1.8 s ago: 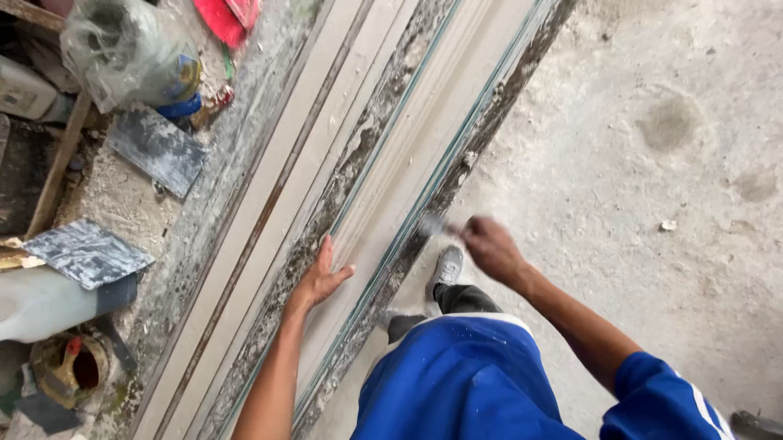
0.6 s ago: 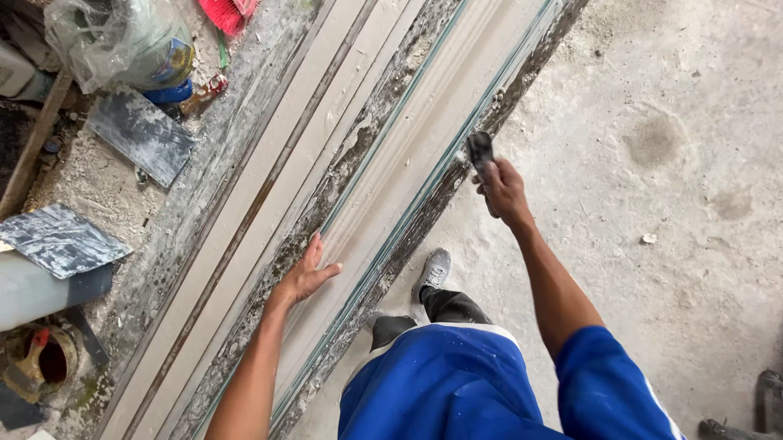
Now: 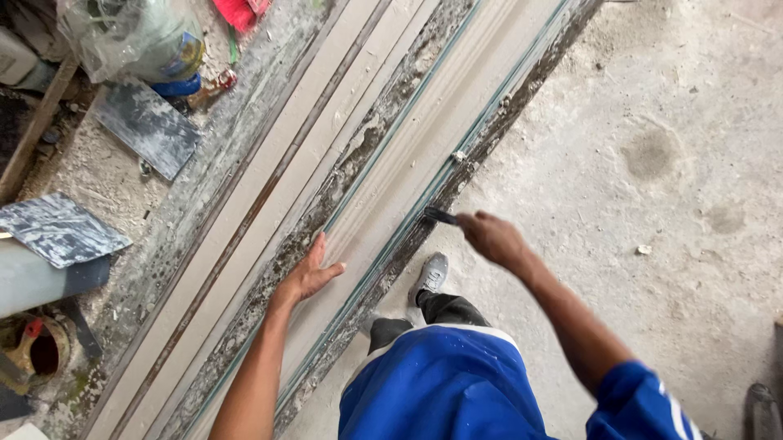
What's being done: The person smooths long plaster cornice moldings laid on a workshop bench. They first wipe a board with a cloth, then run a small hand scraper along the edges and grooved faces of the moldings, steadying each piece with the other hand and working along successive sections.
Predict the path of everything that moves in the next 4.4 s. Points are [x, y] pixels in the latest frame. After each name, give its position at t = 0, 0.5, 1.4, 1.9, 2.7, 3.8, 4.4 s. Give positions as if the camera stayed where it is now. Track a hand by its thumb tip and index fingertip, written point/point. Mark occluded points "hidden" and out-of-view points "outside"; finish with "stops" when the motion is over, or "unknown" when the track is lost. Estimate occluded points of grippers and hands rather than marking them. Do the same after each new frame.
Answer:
small metal hand scraper with dark handle: [450, 219] [490, 166] [459, 201] [527, 105] [543, 57] [462, 167] [569, 78]
left hand: [346, 267]/[318, 229] [348, 270]/[321, 231] [348, 269]/[322, 231] [351, 267]/[323, 229] [430, 172]/[392, 130] [445, 184]/[403, 123] [446, 183]/[405, 121]
right hand: [472, 218]/[461, 209] [505, 176]/[503, 182] [450, 219]/[458, 192] [506, 108]/[522, 94] [527, 53]/[530, 46] [457, 149]/[474, 134] [556, 72]/[557, 71]

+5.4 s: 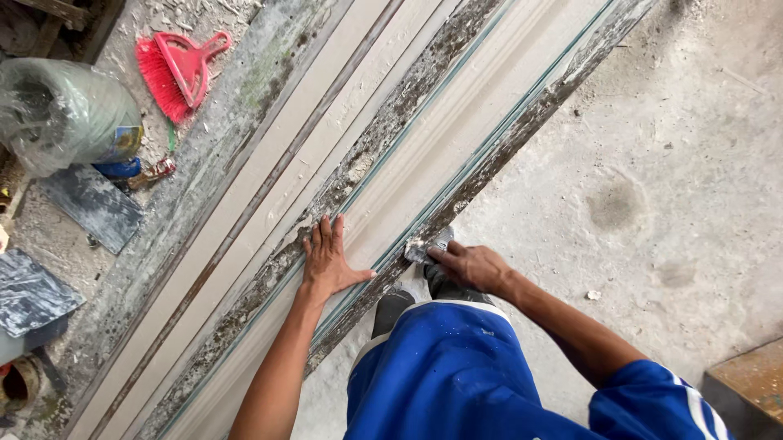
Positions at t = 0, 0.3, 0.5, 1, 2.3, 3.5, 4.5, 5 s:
small metal hand scraper with dark handle: [431, 253] [576, 114] [622, 89] [534, 192] [642, 118] [507, 135] outside [528, 109]
left hand: [373, 277]/[337, 210] [372, 275]/[334, 208] [373, 274]/[335, 206] [369, 273]/[335, 205] [371, 263]/[332, 202] [434, 202]/[394, 131] [466, 181]/[430, 98] [467, 178]/[433, 99]
right hand: [453, 254]/[439, 236] [580, 131]/[572, 122] [614, 92]/[608, 86] [535, 170]/[535, 180] [637, 99]/[658, 75] [498, 128]/[511, 119] outside [527, 102]/[515, 118]

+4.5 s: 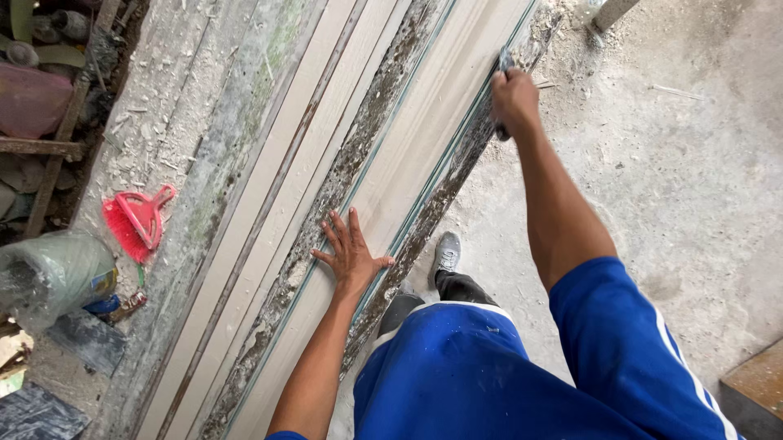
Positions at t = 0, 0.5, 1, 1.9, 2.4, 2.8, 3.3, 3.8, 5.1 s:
small metal hand scraper with dark handle: [504, 76] [436, 192] [403, 252] [502, 88] [518, 62] [516, 65] [550, 13] outside [543, 36]
left hand: [398, 260]/[349, 199] [399, 256]/[351, 200] [403, 252]/[356, 198] [422, 236]/[382, 184] [452, 164]/[412, 100] [450, 165]/[407, 105] [448, 163]/[410, 104] [448, 161]/[413, 104] [449, 161]/[408, 109]
right hand: [492, 70]/[487, 87] [431, 189]/[429, 199] [409, 216]/[403, 231] [491, 71]/[492, 80] [503, 45]/[520, 43] [512, 49]/[521, 42] [536, 6]/[540, 13] outside/[547, 9] [543, 36]/[540, 43]

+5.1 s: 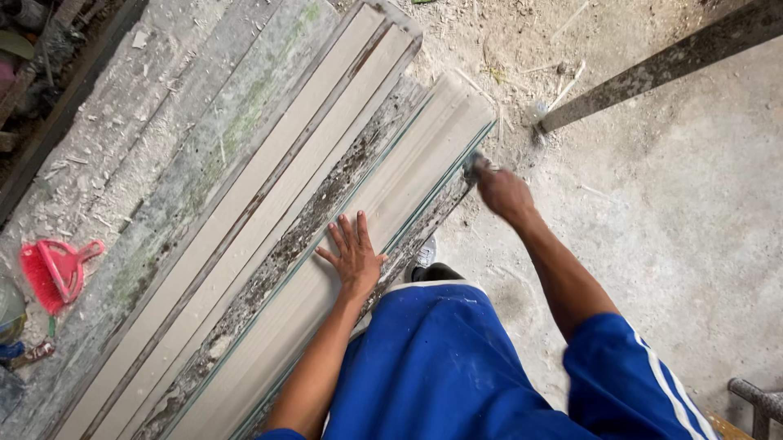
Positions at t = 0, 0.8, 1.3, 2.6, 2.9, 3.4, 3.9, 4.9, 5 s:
small metal hand scraper with dark handle: [480, 170] [487, 178] [489, 164] [408, 240] [467, 170] [518, 145] [478, 140] [450, 111] [447, 109]
left hand: [389, 253]/[358, 205] [388, 255]/[356, 208] [388, 252]/[360, 203] [391, 250]/[360, 200] [394, 250]/[362, 202] [442, 199]/[404, 149] [449, 171]/[404, 122] [450, 168]/[403, 115] [450, 167]/[402, 114]
right hand: [479, 172]/[478, 173] [482, 188]/[481, 174] [490, 148]/[478, 151] [391, 225]/[415, 212] [451, 160]/[468, 153] [505, 136]/[502, 120] [482, 137]/[476, 145] [453, 106]/[447, 113] [451, 108]/[450, 121]

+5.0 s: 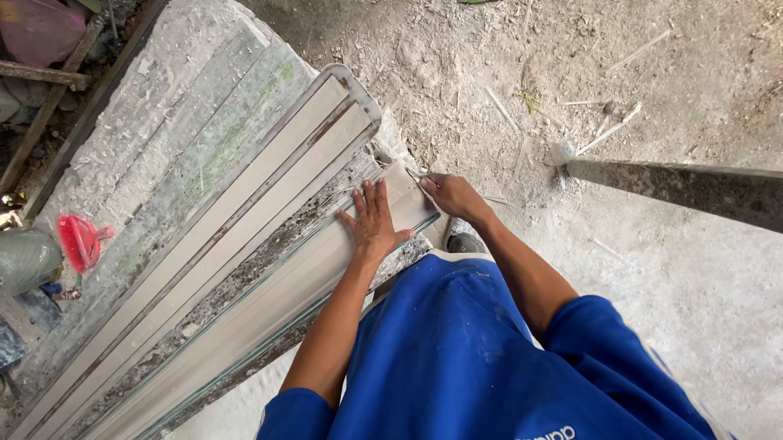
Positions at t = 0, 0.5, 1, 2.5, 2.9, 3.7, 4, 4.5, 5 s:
small metal hand scraper with dark handle: [422, 180] [419, 181] [428, 142] [428, 150] [388, 136] [374, 69] [390, 101] [417, 92] [424, 108]
left hand: [417, 233]/[379, 173] [415, 234]/[377, 174] [415, 235]/[376, 176] [389, 216]/[345, 174] [335, 153]/[280, 137] [309, 146]/[269, 137] [310, 145]/[270, 137] [313, 149]/[274, 141] [315, 150]/[276, 142]
right hand: [422, 184]/[427, 188] [412, 180]/[417, 183] [417, 134]/[418, 139] [424, 148]/[422, 136] [385, 149]/[388, 125] [375, 84]/[385, 77] [370, 105]/[372, 83] [401, 78]/[401, 94] [414, 114]/[417, 100]

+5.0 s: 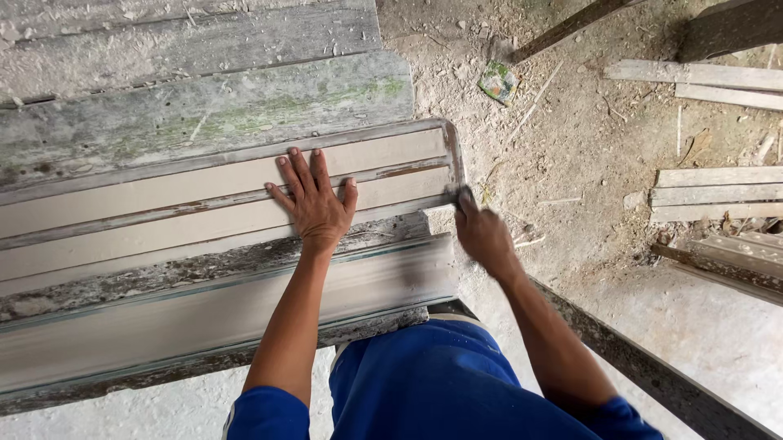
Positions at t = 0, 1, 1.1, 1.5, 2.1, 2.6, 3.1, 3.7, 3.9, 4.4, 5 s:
small metal hand scraper with dark handle: [467, 203] [453, 133] [442, 90] [494, 107] [449, 265] [434, 298] [442, 269] [397, 235] [492, 213] [511, 230] [523, 216]
left hand: [352, 179]/[314, 147] [353, 176]/[314, 144] [352, 174]/[313, 141] [353, 173]/[314, 141] [352, 187]/[314, 154] [327, 281]/[315, 249] [293, 296]/[268, 274] [295, 287]/[245, 278] [290, 282]/[240, 276] [291, 273]/[244, 268] [295, 275]/[251, 269]
right hand: [459, 204]/[460, 189] [449, 135]/[451, 121] [436, 89]/[439, 86] [473, 104]/[490, 108] [443, 275]/[450, 256] [429, 314]/[432, 299] [442, 280]/[442, 262] [405, 241]/[397, 222] [495, 223]/[507, 223] [510, 236]/[515, 238] [529, 226]/[531, 218]

